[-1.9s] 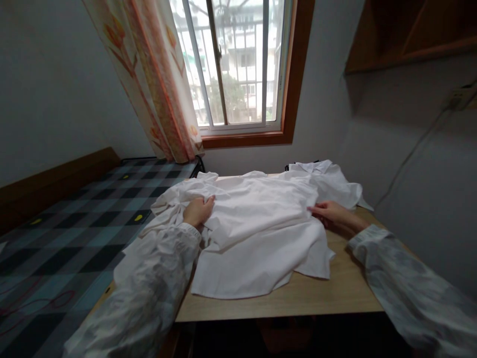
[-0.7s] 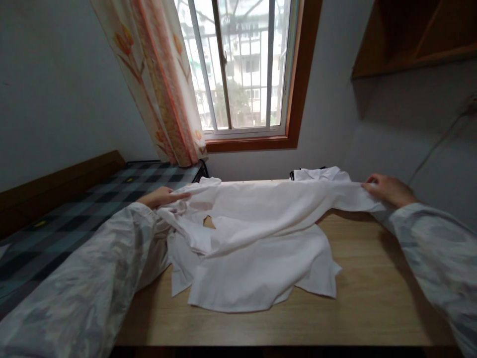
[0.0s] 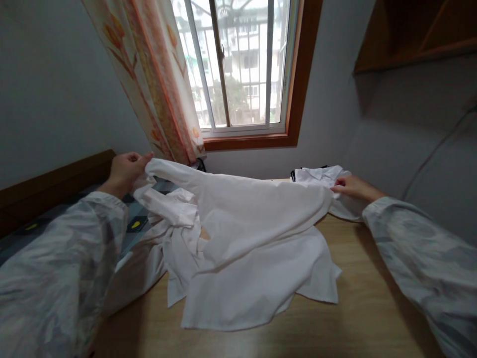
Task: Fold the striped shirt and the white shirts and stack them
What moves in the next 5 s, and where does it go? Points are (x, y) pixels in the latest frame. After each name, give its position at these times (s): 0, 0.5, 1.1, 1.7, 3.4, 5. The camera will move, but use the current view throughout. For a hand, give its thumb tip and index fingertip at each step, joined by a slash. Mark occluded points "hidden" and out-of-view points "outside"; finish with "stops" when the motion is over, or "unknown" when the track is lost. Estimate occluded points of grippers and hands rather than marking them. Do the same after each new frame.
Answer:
white long-sleeved shirt: (257, 242) (257, 247) (257, 248) (257, 249) (259, 231) (273, 231)
right hand: (328, 190)/(338, 191) (308, 192)/(312, 192) (300, 177)/(305, 179) (301, 185)/(302, 185) unknown

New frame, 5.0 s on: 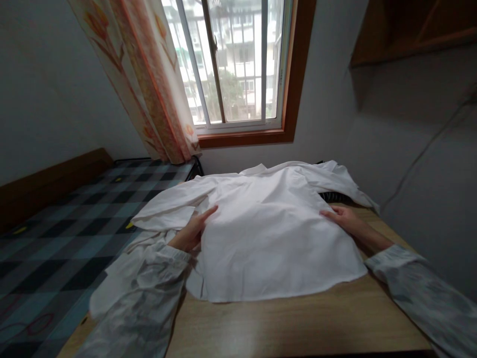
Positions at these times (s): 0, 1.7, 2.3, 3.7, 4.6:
white long-sleeved shirt: (270, 227) (265, 233) (264, 235) (256, 238) (256, 238)
left hand: (220, 207)/(222, 216) (210, 225)/(205, 220) (235, 234)/(233, 214) (164, 196)/(159, 199) (186, 198)/(176, 202)
right hand: (318, 212)/(319, 214) (314, 208)/(320, 211) (293, 228)/(288, 210) (278, 215)/(275, 203) (278, 216)/(274, 203)

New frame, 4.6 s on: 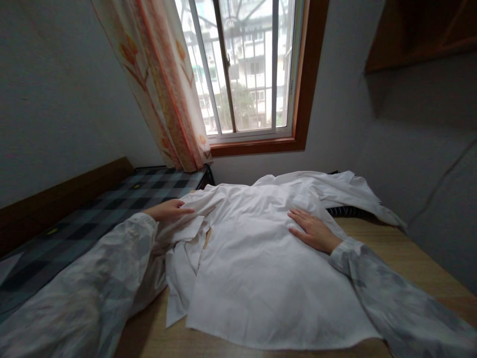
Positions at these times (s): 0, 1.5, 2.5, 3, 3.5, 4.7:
left hand: (197, 208)/(188, 211) (270, 247)/(279, 234) (227, 221)/(225, 216) (212, 217)/(213, 218) (221, 210)/(222, 209) (214, 210)/(218, 213)
right hand: (290, 229)/(286, 215) (275, 215)/(276, 221) (282, 213)/(290, 213) (284, 201)/(289, 204) unknown

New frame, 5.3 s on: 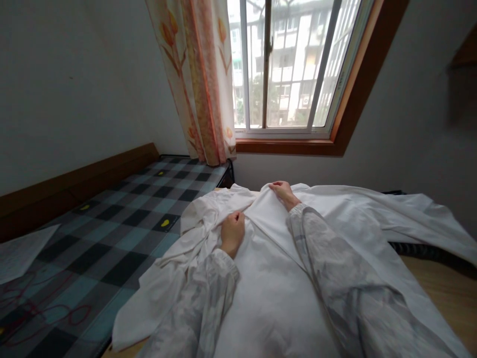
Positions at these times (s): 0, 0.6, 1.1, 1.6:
white long-sleeved shirt: (287, 264) (288, 265) (302, 274) (310, 281)
left hand: (240, 214)/(245, 221) (245, 212)/(247, 222) (243, 213)/(242, 219) (252, 224)/(248, 225)
right hand: (267, 185)/(270, 186) (271, 183)/(274, 182) (296, 249)/(289, 226) (350, 268)/(341, 238)

